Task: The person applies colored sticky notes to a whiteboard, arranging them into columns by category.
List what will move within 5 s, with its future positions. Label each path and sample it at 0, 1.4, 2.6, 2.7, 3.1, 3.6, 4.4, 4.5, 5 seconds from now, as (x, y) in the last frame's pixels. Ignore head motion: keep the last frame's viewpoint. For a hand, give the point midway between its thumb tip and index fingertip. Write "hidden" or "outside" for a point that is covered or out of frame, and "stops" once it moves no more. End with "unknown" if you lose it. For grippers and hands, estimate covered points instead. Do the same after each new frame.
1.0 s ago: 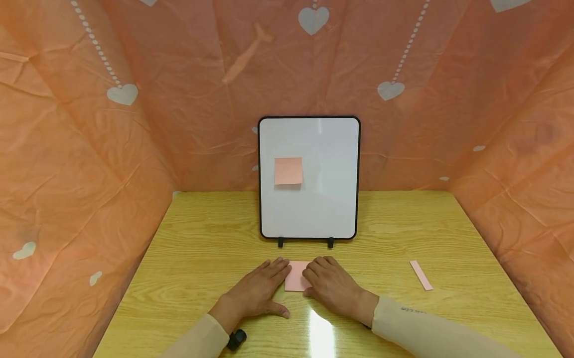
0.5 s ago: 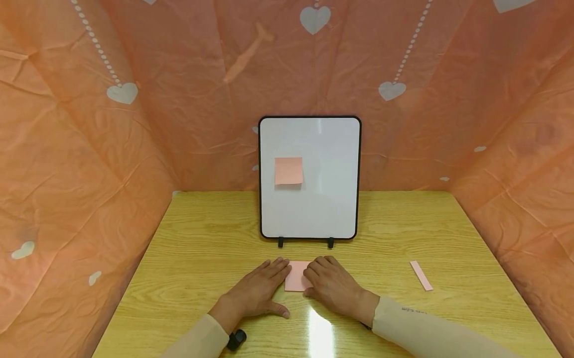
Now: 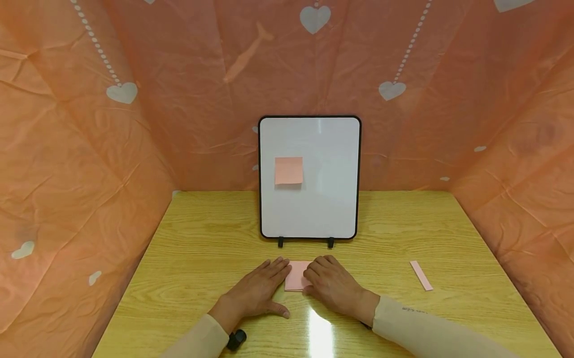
square pink sticky note: (298, 275) (298, 272) (297, 269) (297, 268) (297, 267) (296, 266) (298, 264) (298, 263) (298, 256)
right hand: (302, 285) (304, 281) (305, 275) (305, 274) (305, 274) (304, 269) (307, 257) (307, 256) (309, 247)

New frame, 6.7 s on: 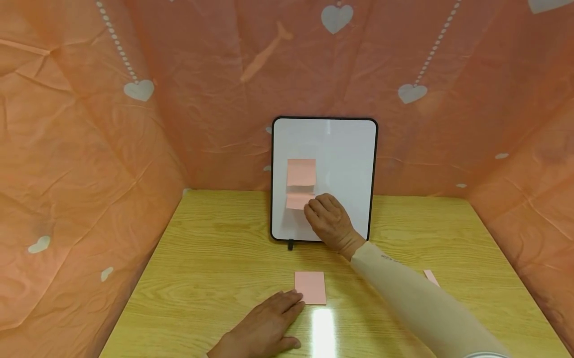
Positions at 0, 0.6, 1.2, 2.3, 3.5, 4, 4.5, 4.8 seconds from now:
right hand: (306, 207) (307, 207) (306, 208) (307, 210) (306, 215) (305, 216) (296, 209) (294, 205)

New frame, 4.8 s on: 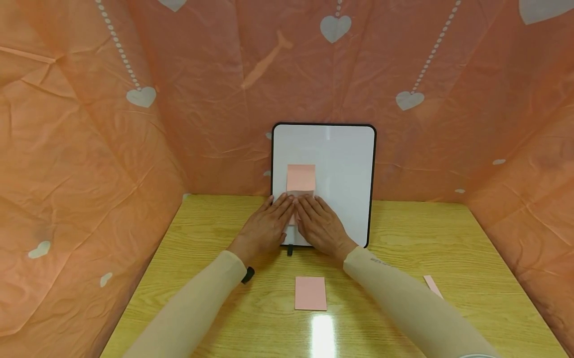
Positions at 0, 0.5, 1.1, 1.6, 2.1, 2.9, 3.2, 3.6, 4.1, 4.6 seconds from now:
right hand: (294, 211) (298, 212) (305, 212) (305, 214) (296, 212) (305, 212) (306, 212) (299, 210) (307, 210) (308, 210)

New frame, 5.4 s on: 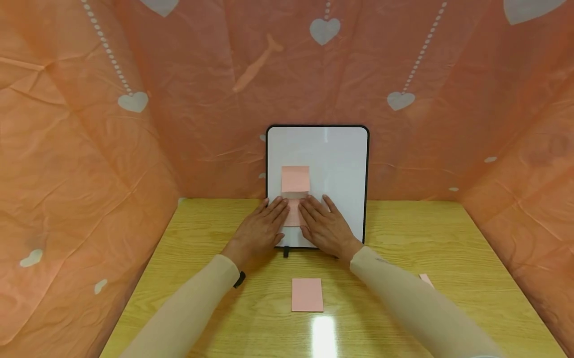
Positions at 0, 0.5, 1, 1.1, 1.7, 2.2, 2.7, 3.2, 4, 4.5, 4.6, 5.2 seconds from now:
square pink sticky note pad: (307, 294) (307, 294) (307, 294) (307, 294) (307, 294) (307, 294) (309, 294) (296, 293) (260, 286) (257, 287) stops
narrow pink sticky strip pad: (427, 281) (427, 281) (427, 281) (427, 281) (427, 281) (427, 281) hidden hidden hidden (343, 283) (338, 281) (329, 281)
right hand: (298, 215) (294, 216) (301, 214) (302, 214) (311, 216) (347, 234) (393, 261) (414, 287) (383, 286) (336, 283) (331, 283) (322, 286)

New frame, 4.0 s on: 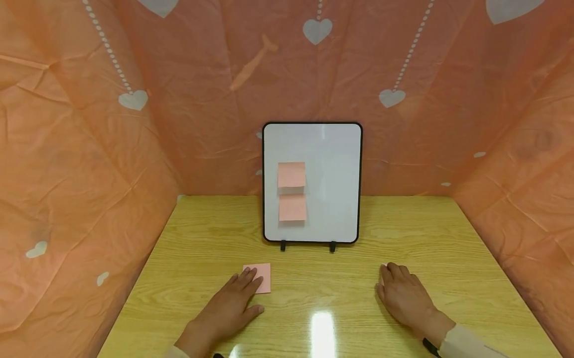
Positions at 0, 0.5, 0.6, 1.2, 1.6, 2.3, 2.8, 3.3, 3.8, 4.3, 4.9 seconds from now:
narrow pink sticky strip pad: hidden (337, 274) (332, 272) (324, 272) (324, 273) stops
right hand: (376, 278) (331, 275) (327, 275) (317, 278) (319, 278) (331, 282) (331, 285) (324, 285) (325, 285) (328, 281) (327, 279)

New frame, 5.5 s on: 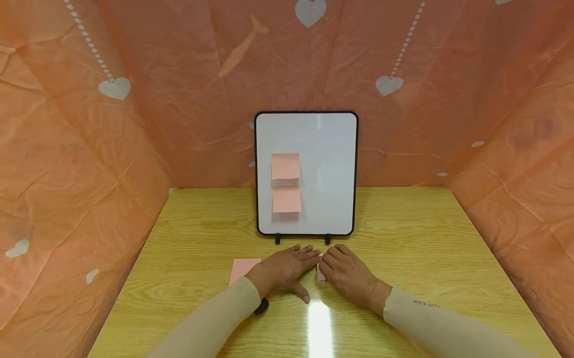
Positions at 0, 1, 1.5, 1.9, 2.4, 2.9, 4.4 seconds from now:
narrow pink sticky strip: (320, 259) (317, 261) (315, 262) (317, 260) (320, 252) (328, 212) (327, 162)
left hand: (313, 279) (312, 298) (314, 303) stops
right hand: (320, 270) (317, 268) (315, 266) (318, 256) (321, 246) (331, 214) (329, 166)

